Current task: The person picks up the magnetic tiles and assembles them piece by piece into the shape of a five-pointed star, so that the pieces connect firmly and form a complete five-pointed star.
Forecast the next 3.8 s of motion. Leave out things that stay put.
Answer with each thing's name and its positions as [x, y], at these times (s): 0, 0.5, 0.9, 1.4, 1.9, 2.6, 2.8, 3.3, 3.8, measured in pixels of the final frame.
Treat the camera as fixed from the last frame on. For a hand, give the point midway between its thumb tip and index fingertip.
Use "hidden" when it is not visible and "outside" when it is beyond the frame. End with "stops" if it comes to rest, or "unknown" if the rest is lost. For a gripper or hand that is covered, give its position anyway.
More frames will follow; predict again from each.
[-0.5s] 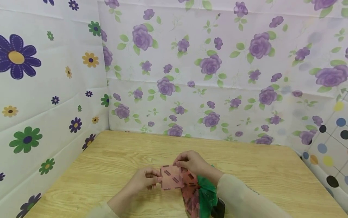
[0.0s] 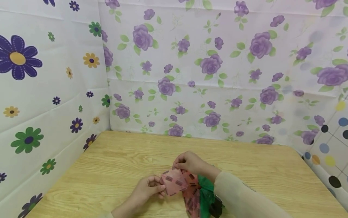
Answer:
pink magnetic tile piece: [174, 182] [176, 187] [177, 188] [179, 190] [181, 191] stops
left hand: [164, 184] [167, 191] [168, 193] [171, 194] [173, 196] [174, 197] [174, 196] [171, 195] [167, 185]
right hand: [172, 165] [172, 170] [171, 174] [171, 177] [173, 178] [173, 180] [173, 181] stops

